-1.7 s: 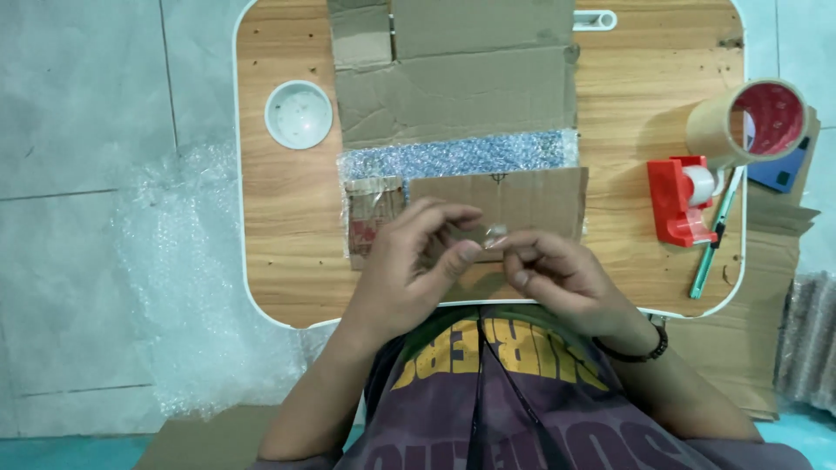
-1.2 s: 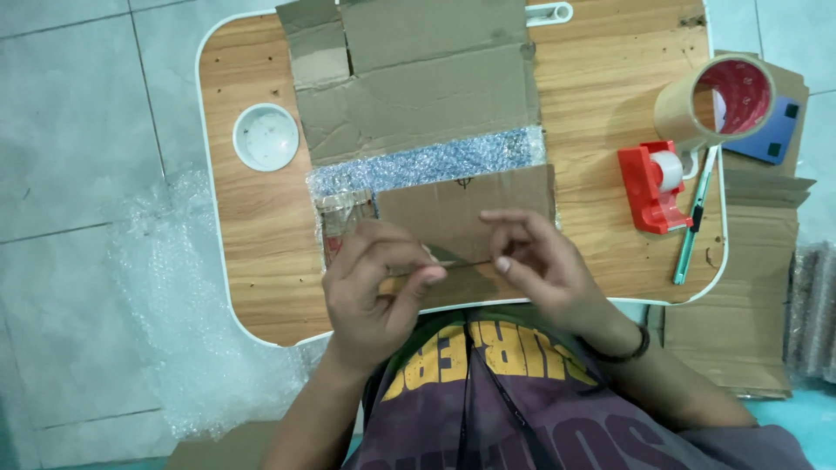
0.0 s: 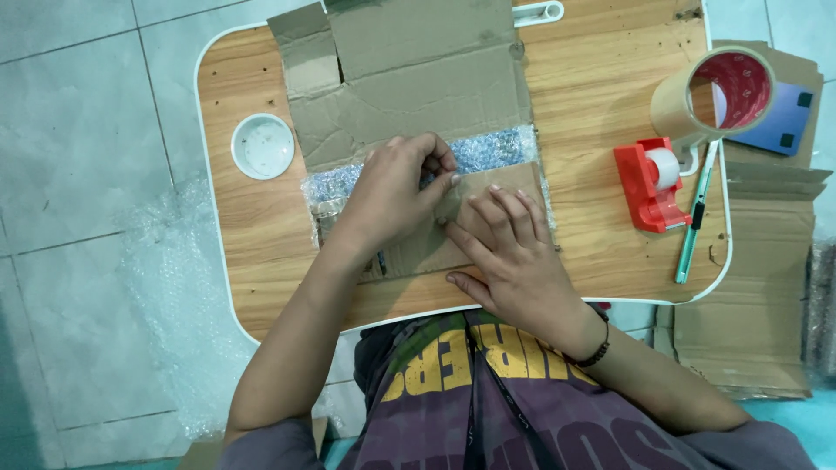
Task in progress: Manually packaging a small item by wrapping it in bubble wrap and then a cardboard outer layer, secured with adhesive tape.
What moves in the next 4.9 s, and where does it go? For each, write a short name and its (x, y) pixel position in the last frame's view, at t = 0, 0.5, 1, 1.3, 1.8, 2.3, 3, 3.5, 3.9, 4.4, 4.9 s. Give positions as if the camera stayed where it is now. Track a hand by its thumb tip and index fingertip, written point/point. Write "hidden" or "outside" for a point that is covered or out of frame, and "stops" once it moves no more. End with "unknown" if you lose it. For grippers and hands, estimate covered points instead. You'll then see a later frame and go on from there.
printed cardboard wrapper with bubble-wrapped item: (418, 141) (420, 140) (421, 140) (421, 142) (421, 144) (421, 143) (409, 147) (421, 146) (430, 151) (456, 204) (460, 238)
left hand: (447, 181)/(449, 175) (450, 183)/(452, 177) (452, 185)/(452, 179) (455, 187)/(454, 181) (452, 179)/(448, 175) (454, 176)/(433, 134) (284, 218)/(296, 210) (331, 116)/(248, 51) (319, 139)/(305, 77) (356, 222)/(331, 202) (344, 264)/(371, 217)
right hand: (444, 275)/(448, 227) (443, 273)/(446, 227) (443, 274)/(446, 224) (444, 275)/(447, 227) (445, 275)/(449, 231) (444, 275)/(448, 230) (530, 254)/(530, 235) (463, 259)/(457, 212) (512, 157)/(582, 33) (526, 153)/(550, 126) (568, 255)/(519, 195)

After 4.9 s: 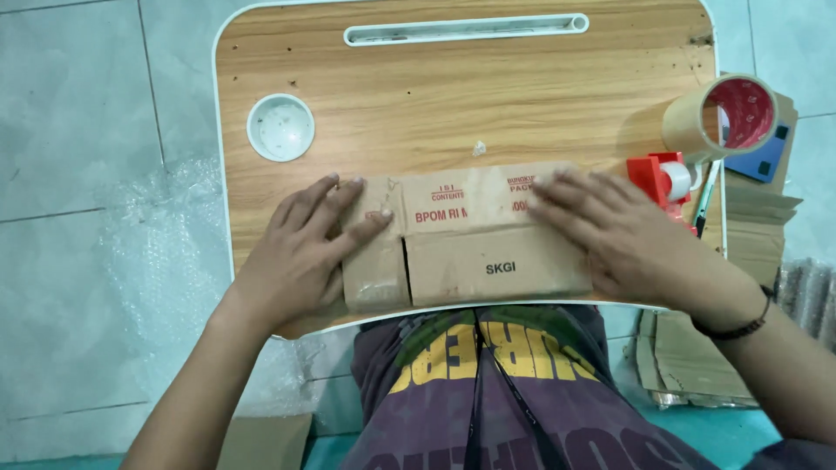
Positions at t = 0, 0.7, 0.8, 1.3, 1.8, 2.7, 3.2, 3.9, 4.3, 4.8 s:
printed cardboard wrapper with bubble-wrapped item: (468, 239) (451, 256) (453, 256) (449, 250) (441, 249) (434, 253) (430, 250) stops
left hand: (351, 256)/(383, 211) (360, 295)/(385, 258) (352, 298)/(387, 260) (402, 198)/(386, 180) (412, 199)/(401, 197) (416, 193)/(410, 203) (438, 182)/(426, 199) (451, 178)/(443, 194) (479, 174)/(469, 182) (477, 176)/(472, 185)
right hand: (575, 262)/(533, 199) (545, 300)/(516, 270) (546, 300)/(520, 267) (545, 296)/(512, 264) (535, 302)/(507, 261) (532, 299)/(502, 264) (529, 301)/(499, 264) (529, 298)/(500, 264) stops

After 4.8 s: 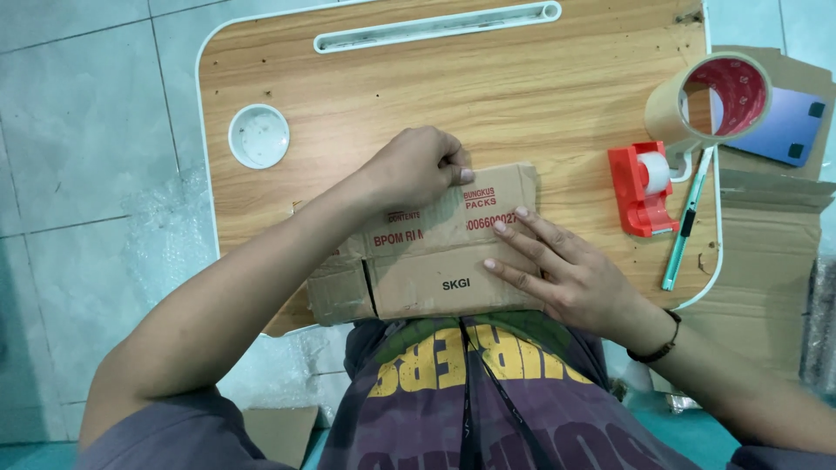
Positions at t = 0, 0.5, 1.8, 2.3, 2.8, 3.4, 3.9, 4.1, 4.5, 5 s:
printed cardboard wrapper with bubble-wrapped item: (423, 245) (422, 246) (424, 244) (436, 230) (451, 215) (452, 197) (439, 172) (446, 189) (461, 241) (458, 253)
left hand: (464, 175)/(461, 185) (490, 173)/(476, 185) (523, 148)/(527, 164) (339, 259)/(349, 211) (405, 318)/(382, 226) (343, 222)/(347, 219) (326, 160)/(343, 120) (337, 180)/(362, 147) (378, 234)/(376, 194) (433, 246)/(405, 190)
right hand: (518, 293)/(487, 259) (530, 275)/(480, 261) (532, 282)/(483, 264) (525, 277)/(500, 238) (541, 260)/(519, 224) (577, 198)/(545, 170) (565, 100)/(522, 73) (560, 125)/(518, 111) (547, 183)/(521, 171) (518, 195)/(511, 185)

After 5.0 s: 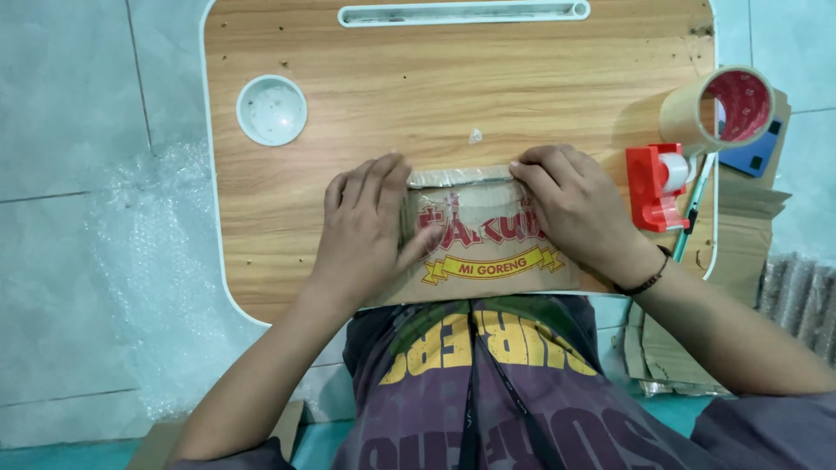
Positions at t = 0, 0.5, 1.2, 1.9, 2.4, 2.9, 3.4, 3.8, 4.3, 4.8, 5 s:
left hand: (436, 226)/(410, 164) (446, 228)/(431, 176) (450, 225)/(431, 174) (456, 219)/(436, 187) (439, 212)/(456, 189) (450, 217)/(455, 196) stops
right hand: (525, 178)/(517, 167) (491, 208)/(514, 172) (489, 208)/(494, 175) (485, 206)/(492, 183) (485, 209)/(477, 188) (495, 208)/(514, 170) (506, 213)/(538, 175) (506, 208)/(540, 185) (508, 206)/(546, 183) (506, 206)/(535, 183) (506, 205)/(528, 184)

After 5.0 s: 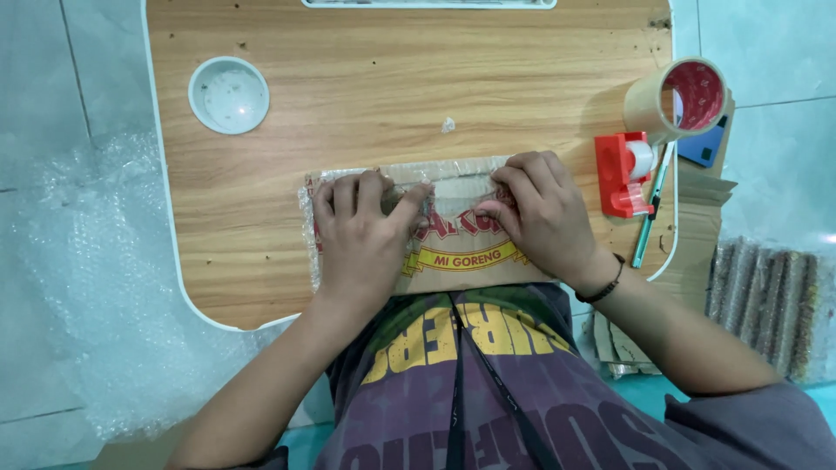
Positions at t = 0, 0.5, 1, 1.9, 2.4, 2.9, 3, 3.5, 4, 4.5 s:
printed cardboard wrapper with bubble-wrapped item: (439, 226) (437, 228) (428, 229) (430, 229) (431, 229) (440, 179) (436, 177) (440, 169) (395, 151) (389, 143)
red tape dispenser: (624, 174) (624, 174) (624, 174) (624, 174) (624, 174) (624, 174) (624, 174) (648, 172) (665, 91) (684, 2)
left hand: (419, 213)/(421, 189) (397, 219)/(349, 175) (370, 218)/(344, 193) (371, 217)/(341, 193) (377, 210)/(345, 177) (416, 258)/(386, 188) (398, 243)/(378, 178) (457, 250)/(422, 171) (413, 234)/(379, 156) (411, 225)/(379, 152)
right hand: (475, 200)/(496, 179) (477, 197)/(466, 176) (473, 199)/(464, 176) (447, 260)/(448, 177) (441, 256)/(456, 170) (482, 218)/(516, 163) (575, 190)/(599, 153) (617, 196)/(678, 147) unknown

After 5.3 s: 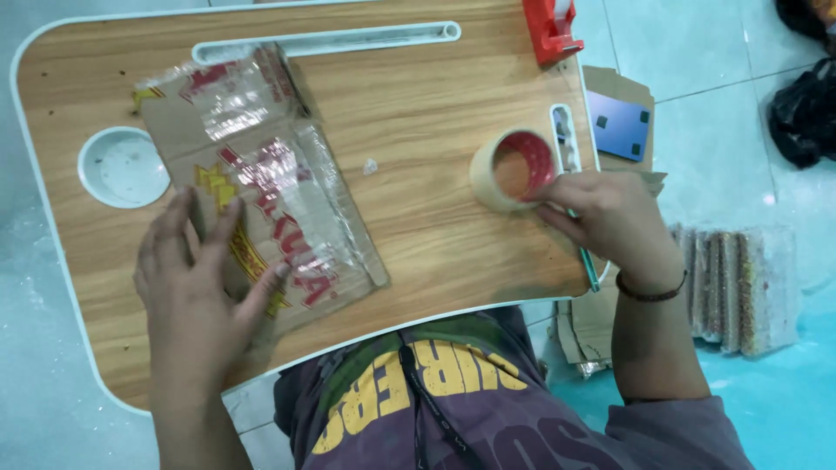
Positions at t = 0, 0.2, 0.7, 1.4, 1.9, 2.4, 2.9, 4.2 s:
printed cardboard wrapper with bubble-wrapped item: (257, 183) (226, 166) (217, 179) stops
large roll of clear packing tape: (512, 170) (494, 183) (467, 191) (444, 236) (432, 255) (422, 258) (431, 299) (428, 280)
left hand: (286, 266)/(236, 201) (271, 259)/(228, 211) (447, 264)/(426, 201) (410, 230)/(410, 233) (394, 231)/(396, 237) (383, 238)/(381, 243) (393, 266)/(395, 271) (404, 270)/(392, 275)
right hand: (547, 205)/(543, 193) (526, 231)/(524, 192) (479, 235)/(481, 225) (421, 281)/(445, 227) (413, 307)/(433, 208) (437, 307)/(452, 241) (424, 351)/(442, 318) (413, 303)/(443, 302)

